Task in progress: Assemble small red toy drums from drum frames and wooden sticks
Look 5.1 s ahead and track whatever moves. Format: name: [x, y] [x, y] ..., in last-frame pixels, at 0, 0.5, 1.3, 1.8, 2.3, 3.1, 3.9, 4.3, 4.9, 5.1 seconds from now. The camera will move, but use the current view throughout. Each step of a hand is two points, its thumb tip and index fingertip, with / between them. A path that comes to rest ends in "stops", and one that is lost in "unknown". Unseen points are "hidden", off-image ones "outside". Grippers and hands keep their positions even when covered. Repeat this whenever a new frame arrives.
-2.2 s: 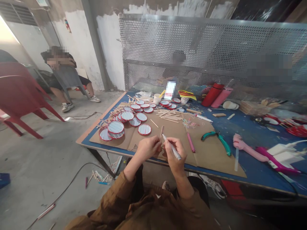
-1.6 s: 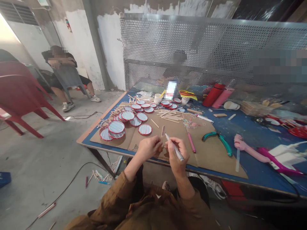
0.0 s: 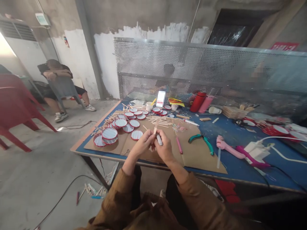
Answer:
white marker pen: [159, 139] [170, 120] [168, 120] [167, 119] [167, 119] [167, 122] [175, 123] [180, 124] [178, 126] [177, 126]
wooden craft stick: [155, 132] [167, 112] [167, 113] [166, 113] [166, 113] [166, 115] [169, 122] stops
left hand: [155, 133]/[155, 137] [170, 116]/[168, 119] [167, 117]/[165, 119] [165, 117]/[164, 118] [165, 116]/[163, 118] [166, 120]/[165, 122] [169, 129]/[168, 131] stops
right hand: [154, 136]/[153, 133] [166, 118]/[165, 116] [165, 119]/[164, 118] [164, 118]/[163, 117] [164, 118]/[162, 117] [164, 123]/[162, 121] unknown

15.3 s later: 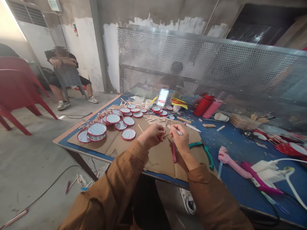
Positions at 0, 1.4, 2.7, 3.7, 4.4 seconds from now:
pink pen-shaped tool: [174, 152] [174, 152] [174, 152] [176, 136] [179, 133]
right hand: [171, 126]/[170, 128] [172, 126]/[171, 127] [185, 140]/[181, 141] [172, 132]/[170, 134] [174, 126]/[174, 130]

